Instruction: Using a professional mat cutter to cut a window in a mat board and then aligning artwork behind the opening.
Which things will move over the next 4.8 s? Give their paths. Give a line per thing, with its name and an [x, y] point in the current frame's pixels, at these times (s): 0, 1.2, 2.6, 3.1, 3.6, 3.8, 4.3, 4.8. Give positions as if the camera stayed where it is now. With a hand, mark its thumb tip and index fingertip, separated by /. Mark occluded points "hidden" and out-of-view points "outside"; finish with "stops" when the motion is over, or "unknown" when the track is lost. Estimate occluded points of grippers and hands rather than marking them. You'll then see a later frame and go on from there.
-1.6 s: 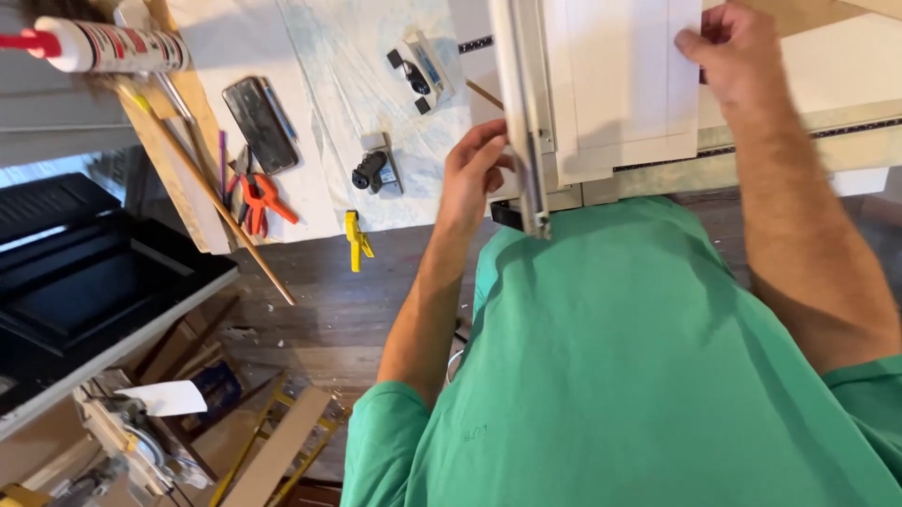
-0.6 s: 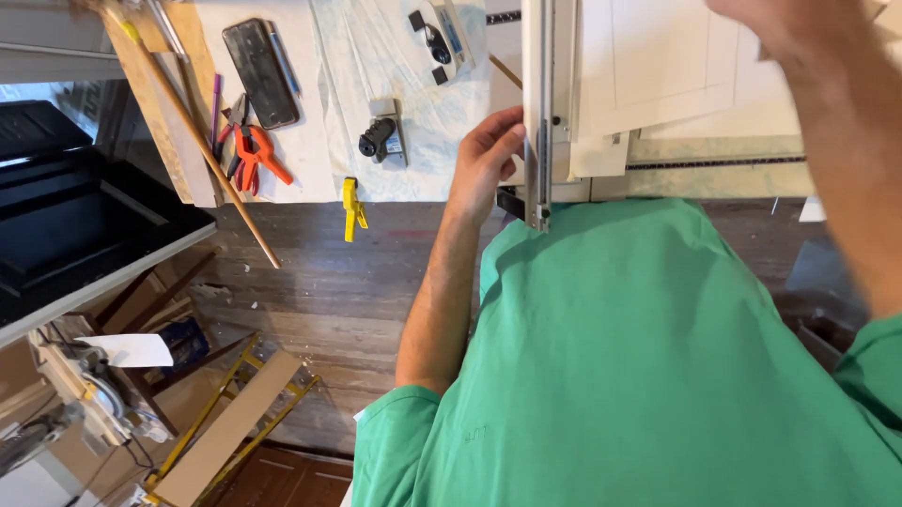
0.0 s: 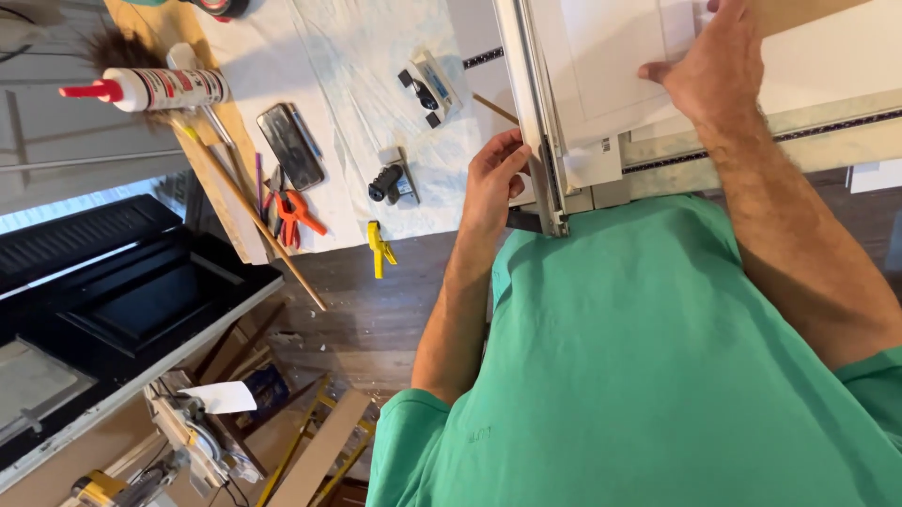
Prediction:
white mat board: [620, 59] [629, 83] [613, 116] [613, 124] [595, 119] stops
hinged metal guide rail of the mat cutter: [533, 101] [550, 102] [556, 134] stops
silver and black bevel cutter head: [427, 92] [427, 92] [427, 92] [427, 92] [427, 92] [427, 92] [444, 92] [591, 139]
left hand: [526, 149]/[528, 136] [542, 141]/[551, 125] [519, 220]/[529, 218] [523, 221]/[531, 217] [495, 186]/[496, 178] [454, 131]/[419, 89] [459, 113]/[422, 65] [578, 168]/[587, 99]
right hand: [637, 69]/[716, 7] [681, 96]/[698, 41] [683, 132]/[705, 109] [648, 149]/[703, 102] [636, 166]/[701, 94] [656, 161]/[713, 92] [643, 156]/[659, 128] [627, 137]/[634, 127]

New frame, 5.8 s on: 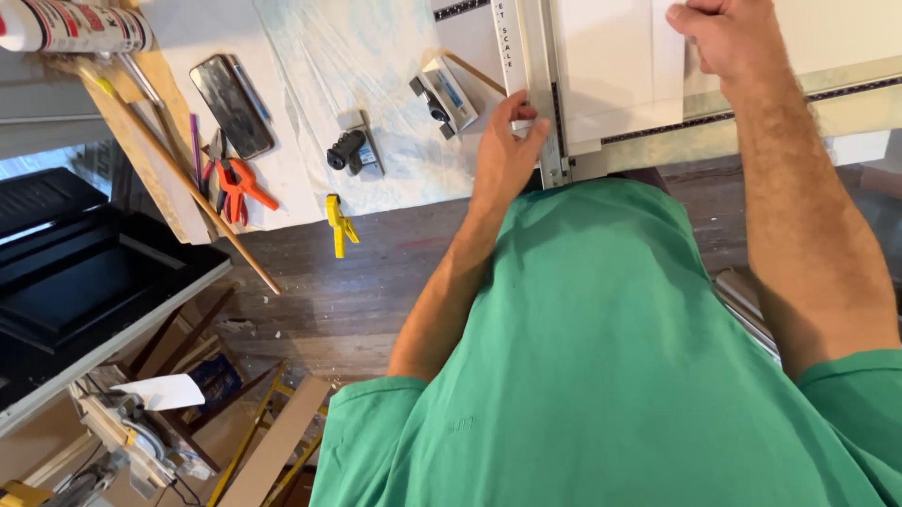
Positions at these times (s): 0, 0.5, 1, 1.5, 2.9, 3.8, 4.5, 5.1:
white mat board: [620, 63] [623, 65] [821, 138] [745, 1] [588, 86] [580, 71] [589, 70] [592, 69]
hinged metal guide rail of the mat cutter: [537, 82] [545, 86] [465, 89] [473, 29] [428, 62] [425, 65] [430, 67] [436, 62]
left hand: [544, 125]/[525, 97] [540, 136]/[539, 133] [468, 140]/[486, 147] [479, 139]/[489, 158] [456, 146]/[474, 159] stops
right hand: [670, 16]/[690, 26] [669, 22]/[667, 29] outside outside [691, 55]/[696, 30] [680, 39]/[687, 14] [692, 29]/[689, 11] [694, 23]/[689, 5]

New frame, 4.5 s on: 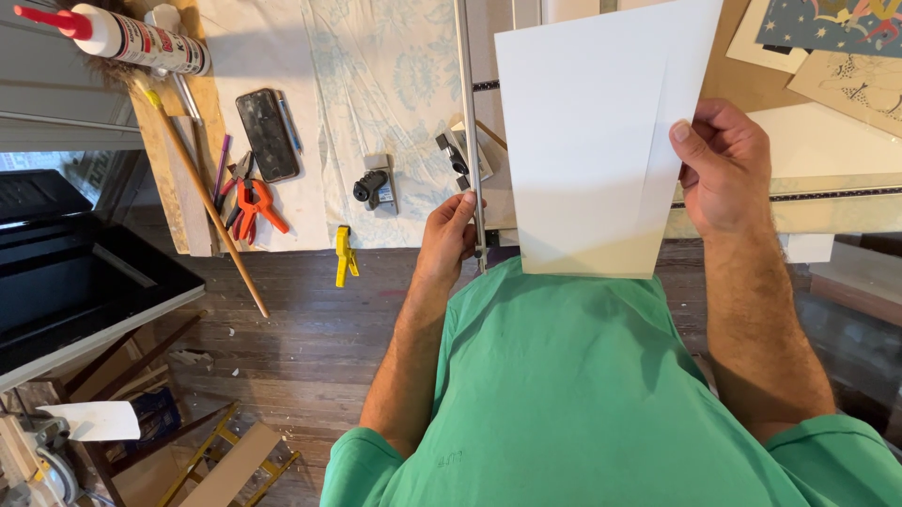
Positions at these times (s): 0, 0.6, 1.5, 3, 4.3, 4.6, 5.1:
white mat board: [600, 144] [605, 144] [627, 126] [620, 139] [606, 135] stops
hinged metal guide rail of the mat cutter: [471, 124] [483, 120] [491, 123] [577, 139] [540, 168] stops
silver and black bevel cutter head: [458, 155] [458, 155] [458, 155] [458, 155] [461, 155] [553, 152] [574, 151]
left hand: [470, 194]/[484, 209] [473, 193]/[486, 209] [478, 195]/[486, 209] [537, 196]/[539, 200] [476, 190]/[448, 125] [559, 167]/[552, 120] [557, 192]/[549, 115]
right hand: [678, 127]/[675, 115] [680, 124]/[676, 111] [697, 103]/[700, 106] [656, 124]/[664, 98] [663, 123]/[664, 111] [591, 163]/[596, 141] [577, 164]/[593, 156]

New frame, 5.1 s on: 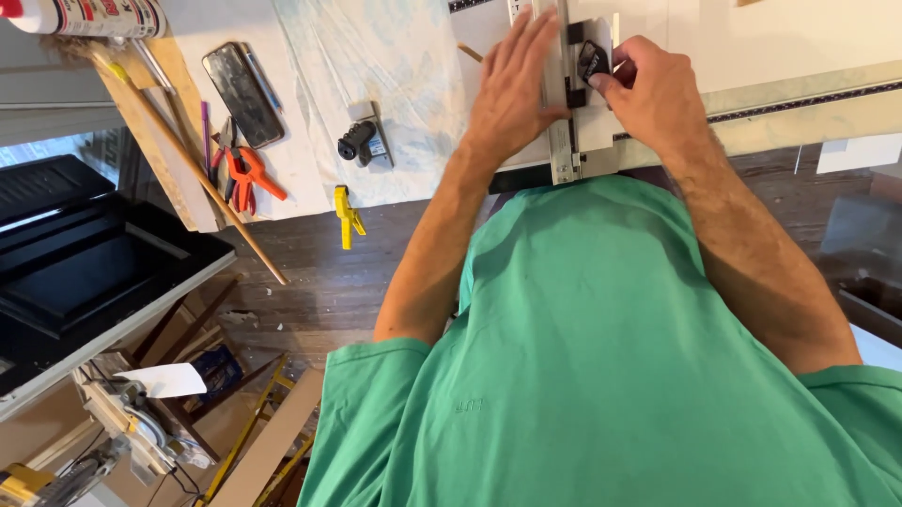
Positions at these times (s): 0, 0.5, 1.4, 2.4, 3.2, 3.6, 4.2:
white mat board: [641, 28] [641, 28] [641, 28] [639, 54] [643, 22] stops
silver and black bevel cutter head: [591, 62] [596, 66] [594, 107] [594, 107] [596, 105] outside outside
left hand: [573, 116]/[556, 19] [565, 125]/[560, 49] [581, 162]/[581, 98] [552, 141]/[545, 149] [558, 143]/[543, 142] [554, 138]/[545, 141] [555, 130]/[546, 132]
right hand: [595, 78]/[614, 66] [597, 83]/[613, 79] [658, 110]/[661, 104] [686, 79]/[696, 67] [601, 140]/[617, 97] outside outside

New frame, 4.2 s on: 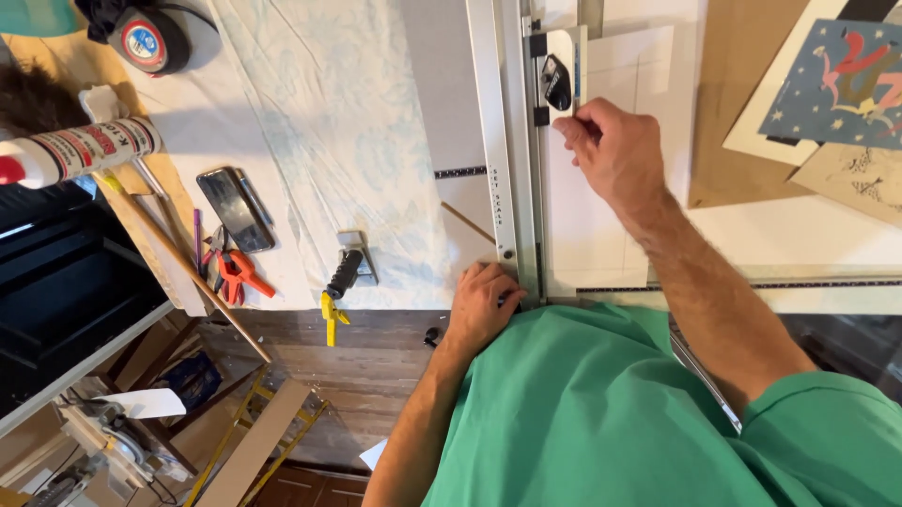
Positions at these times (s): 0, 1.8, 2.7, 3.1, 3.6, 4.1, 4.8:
white mat board: [613, 162] [613, 162] [602, 177] [599, 192] [592, 231] [592, 231] [595, 196]
silver and black bevel cutter head: [558, 76] [555, 114] [559, 275] stops
left hand: [524, 292]/[516, 292] [525, 292]/[514, 293] [522, 289]/[512, 287] [526, 273]/[539, 240] [524, 272]/[522, 241] [522, 209]/[517, 154] [514, 177]/[501, 146]
right hand: [553, 128]/[571, 130] [552, 102]/[561, 91] [642, 253]/[657, 226] [637, 252]/[650, 224] [624, 275]/[644, 251] [553, 309]/[568, 261] [638, 194]/[647, 174]

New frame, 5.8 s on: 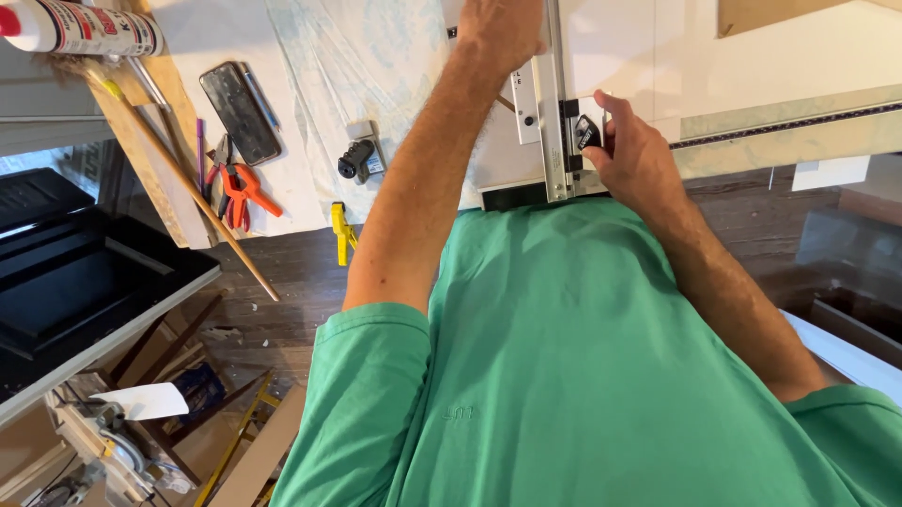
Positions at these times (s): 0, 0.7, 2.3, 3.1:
silver and black bevel cutter head: [585, 134] [592, 130] outside [383, 68]
right hand: [584, 155]/[601, 97] [586, 147]/[607, 122] outside [629, 14]/outside

